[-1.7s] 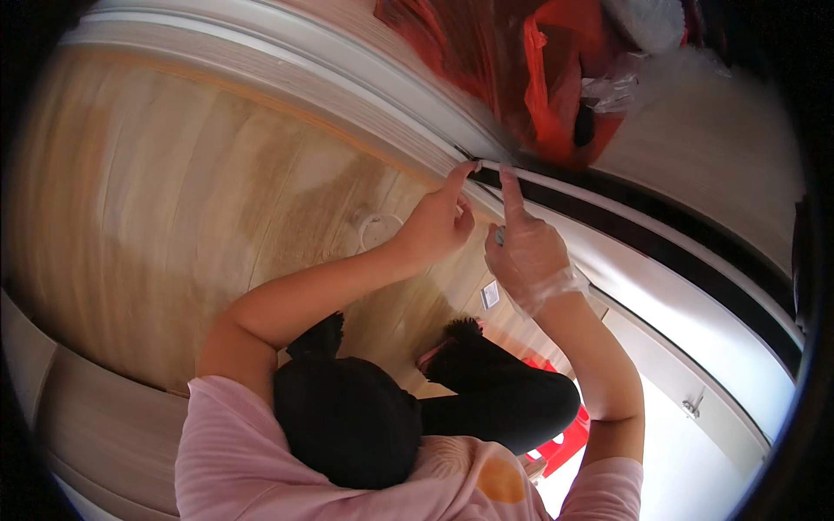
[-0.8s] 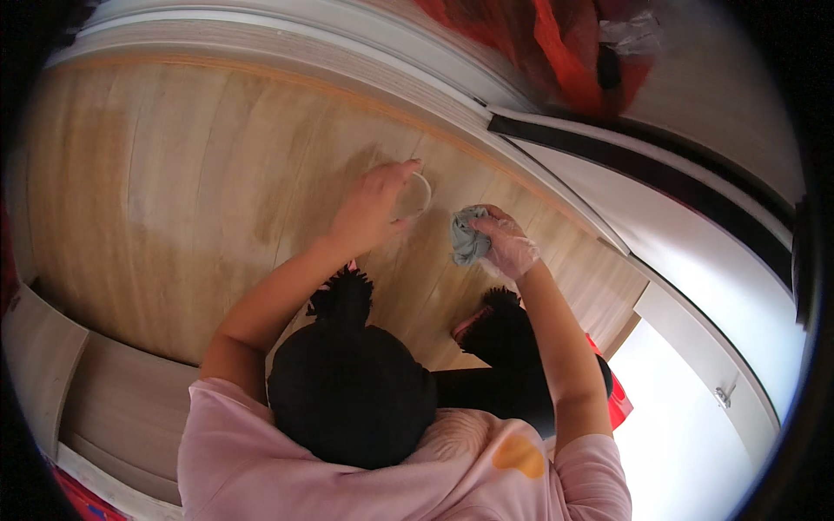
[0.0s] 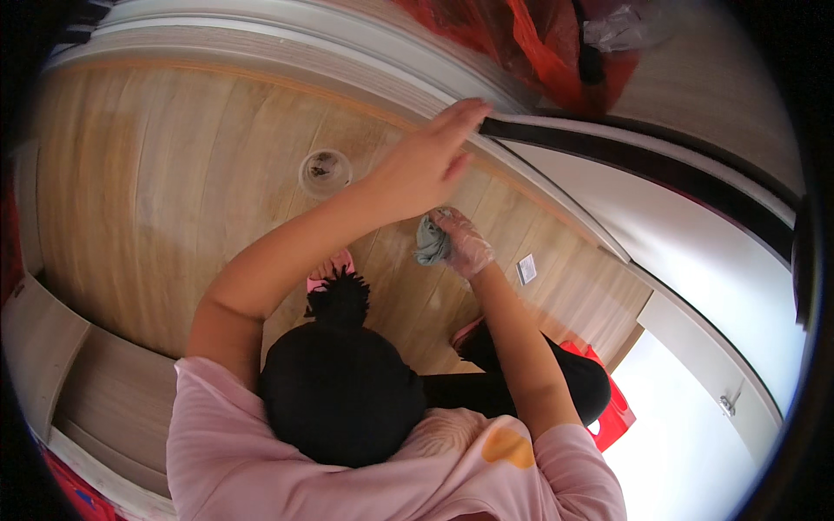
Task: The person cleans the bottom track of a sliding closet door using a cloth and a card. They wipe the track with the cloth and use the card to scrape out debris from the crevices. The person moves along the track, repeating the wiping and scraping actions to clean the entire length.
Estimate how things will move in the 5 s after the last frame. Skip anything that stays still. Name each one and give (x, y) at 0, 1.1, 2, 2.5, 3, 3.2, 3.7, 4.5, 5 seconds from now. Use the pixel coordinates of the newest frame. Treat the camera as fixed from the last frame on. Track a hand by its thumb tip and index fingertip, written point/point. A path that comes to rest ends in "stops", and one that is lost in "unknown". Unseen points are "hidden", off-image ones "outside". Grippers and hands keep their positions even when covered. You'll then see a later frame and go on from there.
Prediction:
grey-green cloth: (433, 238) (456, 166) (431, 211) (441, 208) (434, 223) (424, 204) (396, 132) (439, 114) (465, 103)
white plastic card: (526, 270) (526, 270) (526, 270) (526, 270) (527, 265) (518, 266) (482, 228) hidden hidden
left hand: (461, 159)/(477, 110) (442, 153)/(440, 114) (433, 224)/(428, 184) (416, 210)/(418, 175) (425, 210)/(427, 195) (433, 181)/(434, 172) (421, 100)/(414, 91) (470, 112)/(474, 104) (453, 92)/(456, 86)
right hand: (434, 214)/(430, 209) (470, 150)/(466, 137) (456, 192)/(450, 184) (479, 210)/(468, 197) (517, 263)/(538, 250) (511, 274)/(529, 262) (487, 224)/(472, 193) (524, 156)/(517, 142) (508, 143)/(490, 136)

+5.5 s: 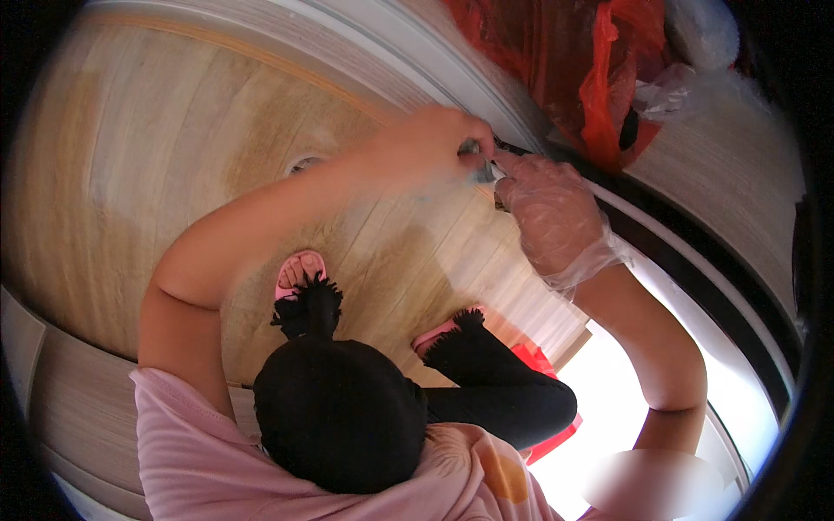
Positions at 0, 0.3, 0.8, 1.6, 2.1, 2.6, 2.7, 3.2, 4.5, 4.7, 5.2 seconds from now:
grey-green cloth: (477, 162) (506, 159) (464, 136) (491, 133) (453, 149) (492, 128) (501, 120) (444, 93) (456, 103) (457, 108) (448, 112)
white plastic card: (499, 198) (501, 219) (500, 215) (526, 92) (528, 96) (526, 86) (530, 81) (511, 78) (520, 107) (535, 127) (525, 137)
left hand: (475, 159)/(479, 153) (492, 162)/(496, 158) (486, 213)/(501, 183) (480, 122)/(495, 97) (469, 106)/(482, 105) (475, 112)/(481, 92) (478, 105)/(488, 86) (462, 149)/(478, 116) (467, 157)/(493, 131) (466, 162)/(493, 136) (465, 165)/(486, 142)
right hand: (521, 207)/(509, 199) (518, 212)/(515, 201) (521, 212)/(516, 201) (538, 122)/(537, 111) (523, 139)/(526, 123) (546, 138)/(548, 115) (549, 141)/(550, 122) (508, 111)/(504, 113) (542, 121)/(543, 117) (549, 139)/(548, 128) (533, 142)/(528, 139)

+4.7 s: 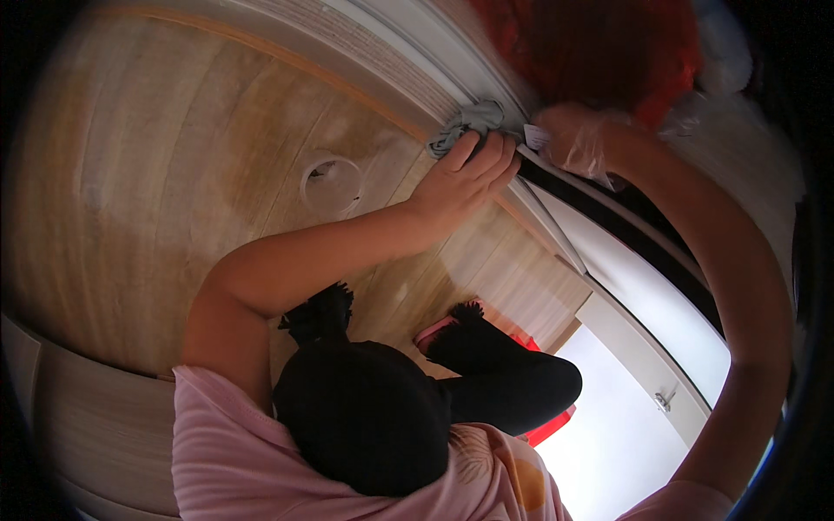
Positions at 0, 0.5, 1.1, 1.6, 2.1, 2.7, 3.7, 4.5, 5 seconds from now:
grey-green cloth: (469, 124) (460, 127) (457, 128) (459, 125) (457, 126) (484, 144) (471, 139) (448, 118) (434, 116)
white plastic card: (536, 137) (528, 146) (531, 126) (534, 140) (521, 138) hidden (496, 133) (499, 129) (500, 126)
left hand: (478, 177)/(503, 152) (477, 180)/(498, 159) (474, 174)/(491, 153) (477, 172)/(494, 150) (481, 173)/(497, 150) (465, 142)/(470, 120) (441, 124)/(441, 102) (399, 64)/(389, 52) (412, 57)/(408, 48)
right hand: (551, 151)/(549, 140) (539, 158)/(534, 154) (530, 139)/(530, 141) (538, 150)/(542, 148) (531, 151)/(533, 155) (524, 159)/(523, 160) (527, 159)/(532, 146) (534, 134)/(524, 126) (528, 124)/(519, 114)

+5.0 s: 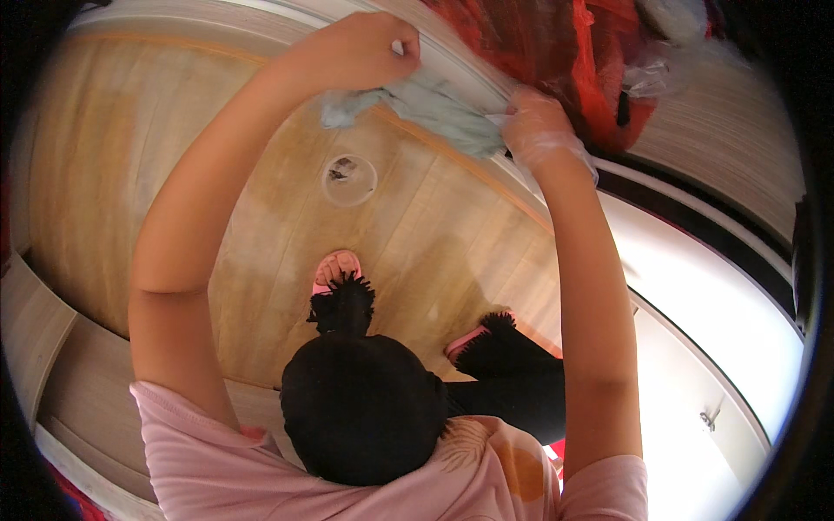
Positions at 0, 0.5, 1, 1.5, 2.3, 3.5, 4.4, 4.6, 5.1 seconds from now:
grey-green cloth: (430, 109) (450, 112) (402, 90) (424, 105) (437, 98) (404, 101) (414, 99) (413, 101) (399, 78)
white plastic card: (498, 119) (500, 116) (481, 102) (491, 109) (491, 92) (438, 74) (446, 73) (441, 72) (431, 67)
left hand: (402, 61)/(400, 55) (428, 110)/(444, 90) (441, 134)/(453, 117) (368, 70)/(361, 53) (407, 81)/(415, 65) (269, 89)/(264, 77) (337, 122)/(337, 116) (341, 97)/(344, 91) (359, 54)/(374, 36)
right hand: (521, 112)/(515, 106) (518, 119)/(517, 116) (504, 108)/(497, 104) (502, 113)/(492, 101) (491, 99)/(486, 88) (463, 83)/(454, 77) (463, 76)/(453, 75) (460, 79)/(450, 75) (452, 75)/(442, 70)

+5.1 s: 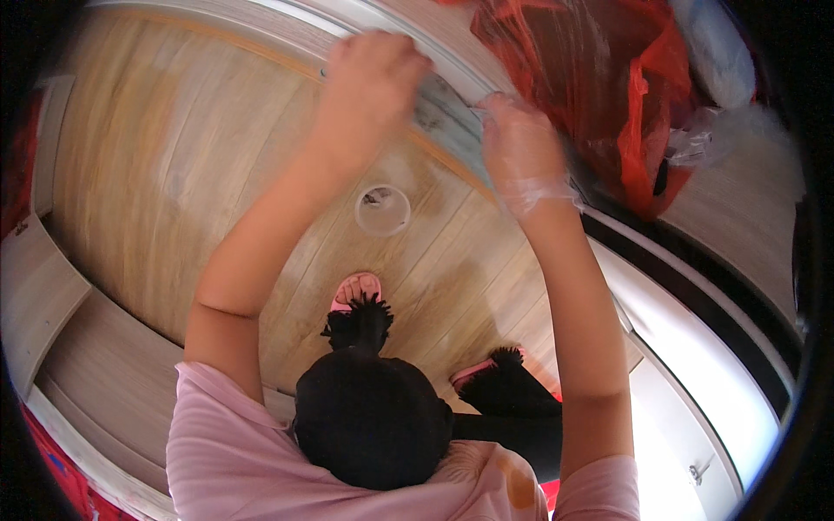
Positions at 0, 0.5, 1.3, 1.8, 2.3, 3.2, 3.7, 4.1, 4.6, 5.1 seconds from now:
grey-green cloth: (446, 120) (454, 119) (431, 111) (427, 116) (436, 108) (438, 108) (439, 105) (431, 105) (424, 109) (420, 105)
white plastic card: (478, 111) (504, 138) (527, 257) (550, 208) (559, 184) (553, 173) (553, 169) (537, 157) (514, 141) (505, 122)
left hand: (409, 89)/(426, 73) (433, 125)/(456, 102) (515, 199)/(534, 178) (517, 206)/(524, 189) (526, 205)/(525, 195) (527, 207)/(536, 195) (528, 214)/(531, 198) (503, 183)/(511, 165) (473, 171)/(480, 157) (471, 160)/(482, 142)
right hand: (498, 123)/(489, 115) (510, 183)/(506, 159) (530, 270)/(525, 249) (563, 226)/(561, 207) (572, 178)/(575, 177) (563, 174)/(564, 174) (554, 188)/(561, 185) (559, 172)/(561, 176) (529, 142)/(533, 143) (537, 140)/(546, 139)

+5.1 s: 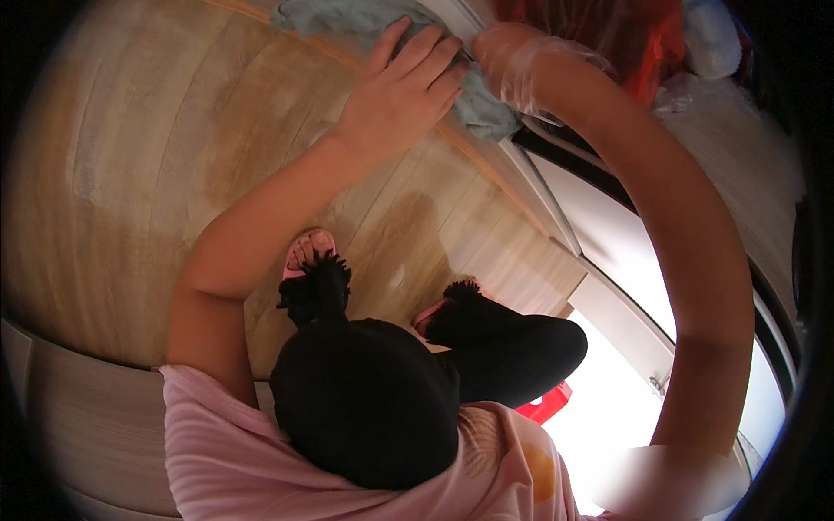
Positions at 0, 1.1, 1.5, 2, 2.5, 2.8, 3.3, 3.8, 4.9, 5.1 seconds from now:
grey-green cloth: (384, 31) (438, 64) (419, 53) (413, 53) (412, 54) (414, 55) (411, 54) (421, 56) (417, 55) (412, 55)
white plastic card: (468, 53) (516, 102) (518, 102) (515, 105) (526, 82) (528, 85) (531, 90) (534, 94) (519, 112) (511, 107)
left hand: (444, 92)/(459, 73) (445, 95)/(452, 77) (488, 153)/(513, 134) (482, 146)/(506, 125) (481, 145)/(505, 126) (485, 146)/(510, 124) (481, 143)/(514, 123) (478, 135)/(512, 121) (487, 140)/(513, 128) (477, 134)/(505, 121)
right hand: (505, 74)/(512, 74) (529, 114)/(528, 118) (529, 114)/(533, 114) (528, 116)/(533, 118) (554, 111)/(551, 106) (576, 186)/(579, 186) (569, 179)/(576, 182) (529, 102)/(535, 105) (536, 124)/(532, 119) (527, 115)/(523, 110)

